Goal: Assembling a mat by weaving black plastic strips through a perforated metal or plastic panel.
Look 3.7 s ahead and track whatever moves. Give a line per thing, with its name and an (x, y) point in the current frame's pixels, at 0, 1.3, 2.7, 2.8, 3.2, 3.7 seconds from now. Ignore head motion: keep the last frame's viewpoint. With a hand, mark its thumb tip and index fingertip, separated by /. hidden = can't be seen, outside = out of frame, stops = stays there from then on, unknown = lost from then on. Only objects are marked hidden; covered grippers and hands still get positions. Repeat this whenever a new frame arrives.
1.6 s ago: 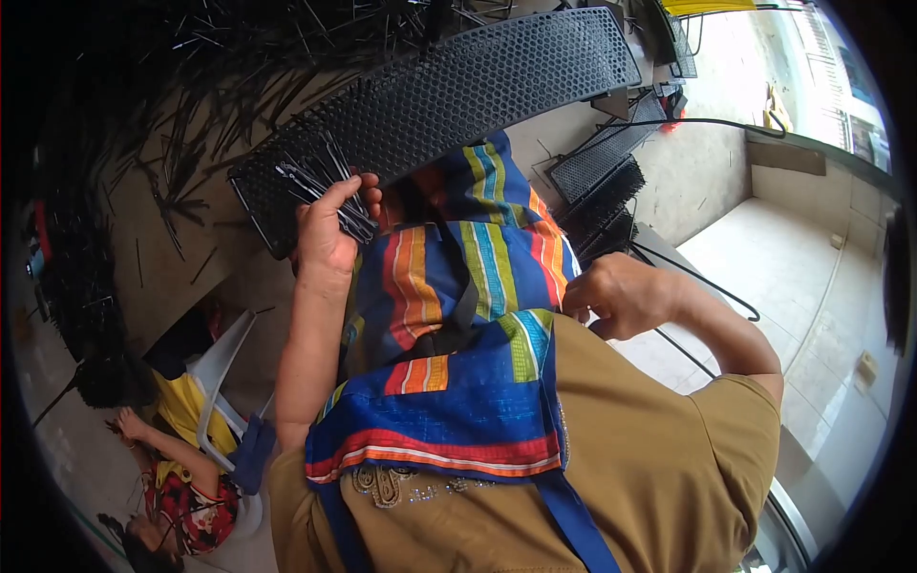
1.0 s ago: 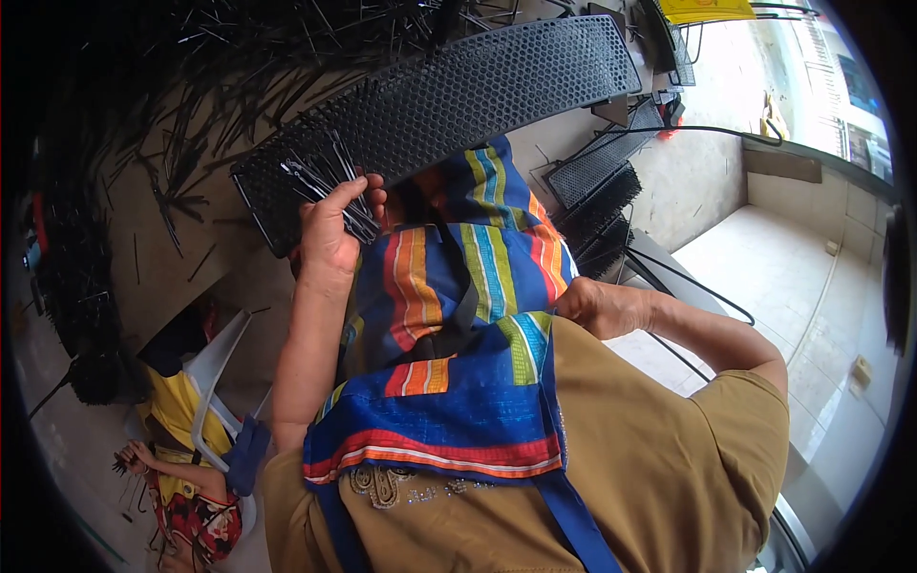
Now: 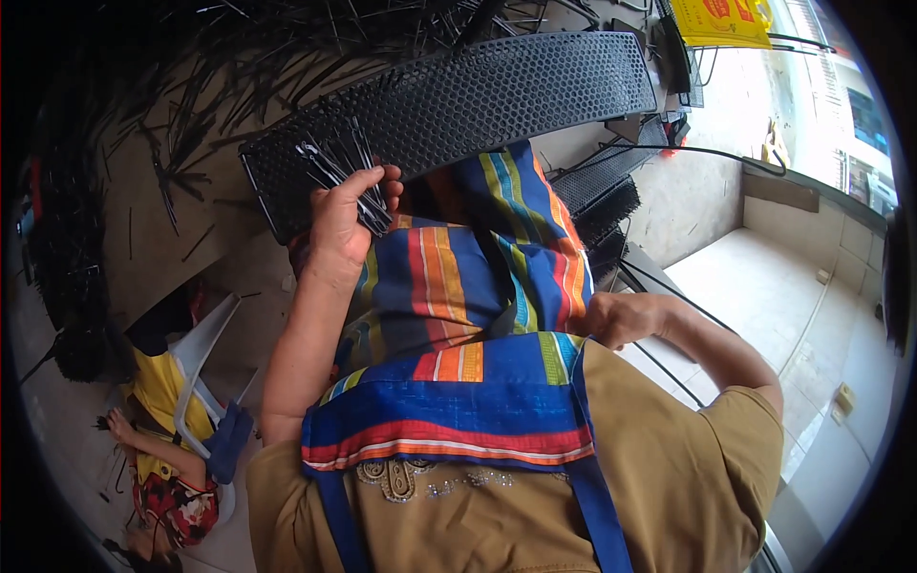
bundle of black plastic strips: (351, 175) (352, 164) (356, 197) (356, 197) (356, 197) (364, 200)
left hand: (380, 169)/(382, 164) (381, 160)/(388, 157) (384, 193)/(389, 197) (384, 193)/(389, 197) (384, 196)/(387, 195) (390, 198)/(393, 199)
right hand: (591, 363)/(603, 356) (550, 308)/(544, 296) (385, 162)/(384, 161) (385, 162)/(384, 161) (387, 161)/(383, 156) (392, 167)/(398, 161)

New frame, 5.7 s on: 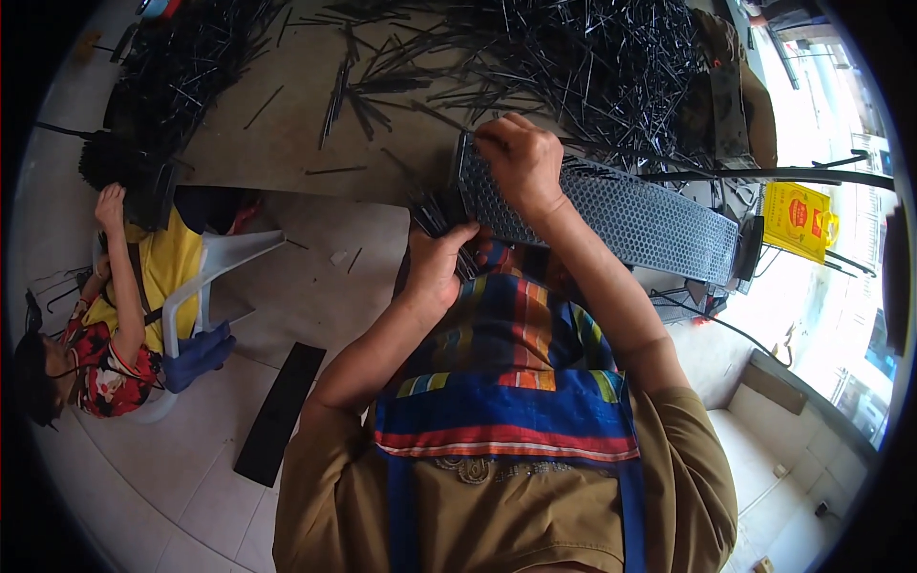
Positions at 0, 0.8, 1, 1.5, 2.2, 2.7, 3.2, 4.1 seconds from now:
left hand: (478, 226)/(469, 216) (480, 221)/(477, 209) (481, 225)/(479, 213) (475, 224)/(472, 213) (484, 226)/(479, 210) (479, 222)/(478, 213) (483, 223)/(480, 214) (489, 225)/(491, 214)
right hand: (483, 143)/(484, 135) (518, 156)/(524, 146) (514, 142)/(517, 136) (509, 141)/(508, 129) (502, 175)/(504, 165) (512, 141)/(514, 136) (502, 148)/(499, 140) (530, 137)/(535, 133)

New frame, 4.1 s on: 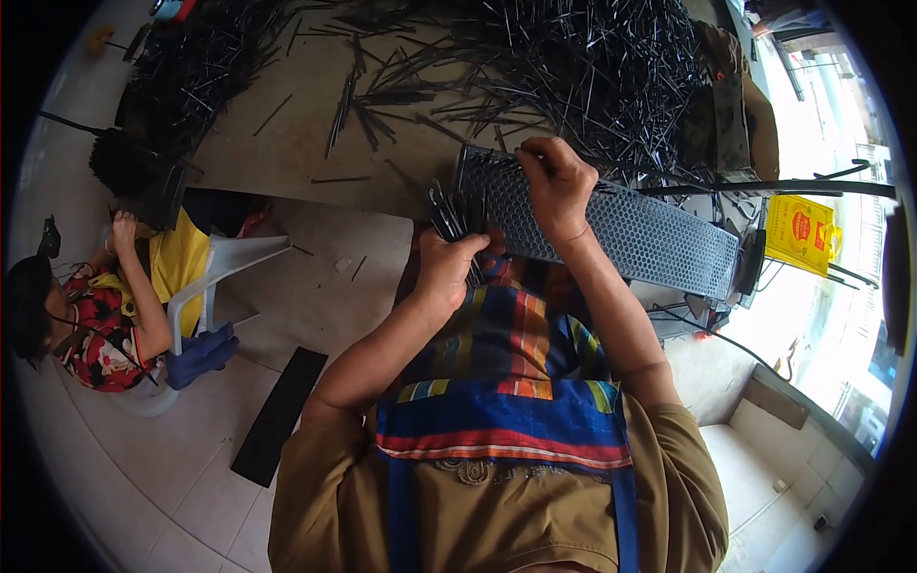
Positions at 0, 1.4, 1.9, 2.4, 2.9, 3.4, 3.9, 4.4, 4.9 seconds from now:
bundle of black plastic strips: (457, 229) (458, 228) (462, 228) (467, 229) (470, 228) (482, 234) (473, 228) stops
left hand: (488, 236)/(489, 226) (492, 234)/(492, 228) (494, 233)/(494, 229) (499, 234)/(499, 231) (499, 232)/(501, 228) (517, 242)/(518, 231) (502, 234)/(502, 220) stops
right hand: (529, 151)/(533, 146) (524, 170)/(526, 164) (528, 172)/(523, 159) (570, 180)/(567, 166) (575, 175)/(577, 173) (546, 202)/(545, 194) (557, 167)/(560, 164) (540, 163)/(541, 155) (532, 168)/(532, 161)

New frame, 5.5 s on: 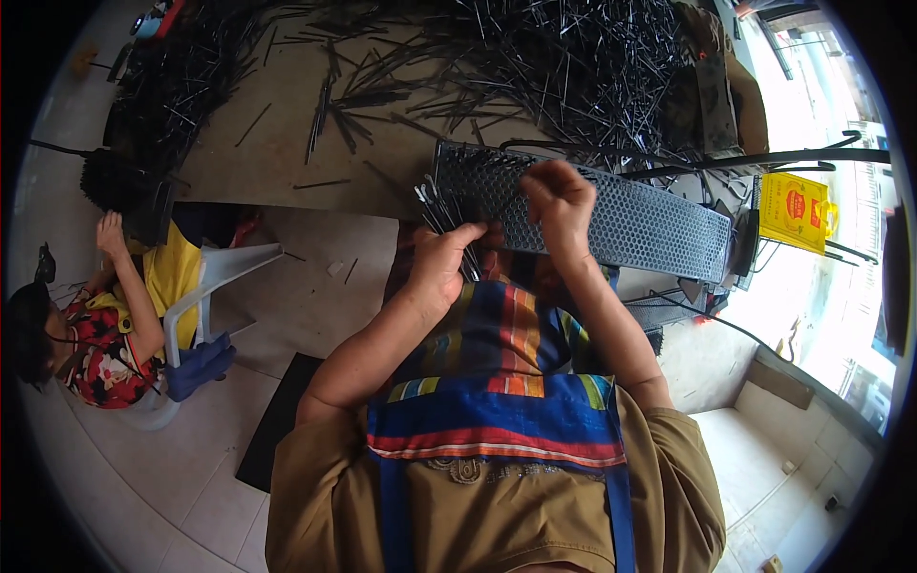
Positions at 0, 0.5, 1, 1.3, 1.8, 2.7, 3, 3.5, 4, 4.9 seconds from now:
bundle of black plastic strips: (450, 223) (452, 224) (457, 225) (454, 219) (386, 157) (429, 191) (477, 237) (487, 253) (472, 252) (465, 225)
left hand: (484, 225)/(484, 210) (485, 228)/(486, 220) (486, 228)/(487, 222) (478, 222)/(481, 217) (391, 168)/(385, 173) (457, 198)/(461, 191) (506, 247)/(507, 236) (513, 259)/(515, 252) (499, 259)/(502, 250) (492, 230)/(494, 223)
right hand: (520, 184)/(522, 178) (513, 163)/(510, 153) (525, 171)/(511, 150) (525, 182)/(504, 154) (523, 224)/(522, 202) (510, 239)/(507, 222) (516, 229)/(510, 227) (528, 235)/(526, 230) (565, 189)/(573, 185) (519, 161)/(512, 151)

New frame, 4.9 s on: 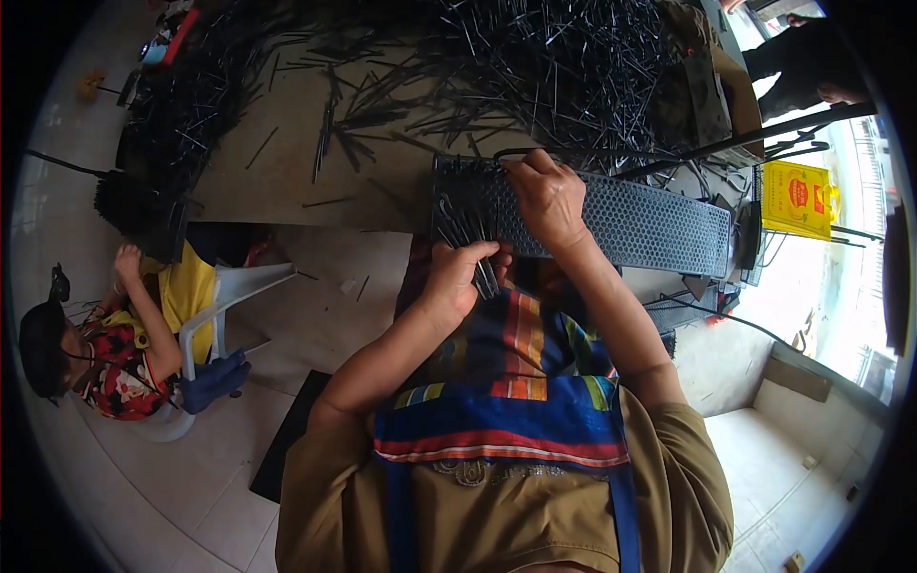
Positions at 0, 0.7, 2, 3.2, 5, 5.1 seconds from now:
bundle of black plastic strips: (470, 241) (490, 246) (510, 299) (496, 255) (462, 250) (468, 254)
left hand: (495, 244)/(497, 238) (512, 255)/(515, 252) (535, 313)/(536, 308) (513, 269)/(512, 268) (484, 266)/(486, 254) (490, 269)/(493, 256)
right hand: (517, 177)/(510, 168) (527, 225)/(526, 219) (543, 278)/(504, 255) (532, 237)/(528, 235) (517, 241)/(515, 228) (523, 243)/(520, 231)

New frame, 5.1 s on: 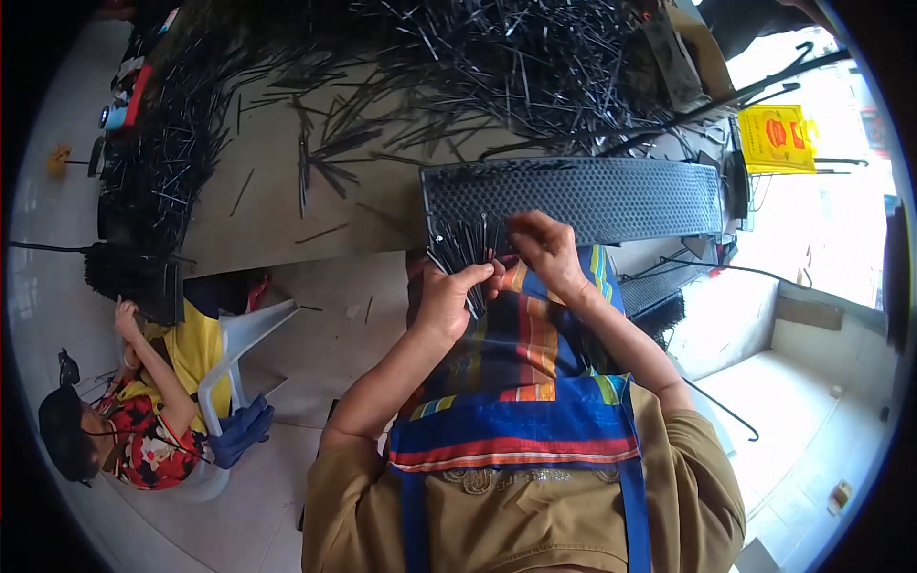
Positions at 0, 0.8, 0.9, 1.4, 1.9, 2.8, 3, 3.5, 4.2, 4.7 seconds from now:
bundle of black plastic strips: (463, 256) (478, 286) (485, 275) (484, 257) (481, 252) (476, 245) (478, 242) (484, 242) stops
left hand: (488, 267)/(488, 254) (505, 294)/(508, 289) (508, 280)/(508, 271) (509, 253)/(512, 246) (509, 245)/(509, 237) (507, 240)/(506, 229) (504, 231)/(505, 224) (509, 239)/(515, 240) (516, 232)/(518, 229) (513, 234)/(519, 230)
right hand: (515, 234)/(510, 222) (543, 177)/(550, 173) (535, 167)/(540, 164) (528, 165)/(531, 159) (512, 180)/(513, 170) (517, 176)/(516, 167) (526, 187)/(527, 183) (534, 161)/(537, 155) (526, 187)/(525, 177) (552, 158)/(557, 152)

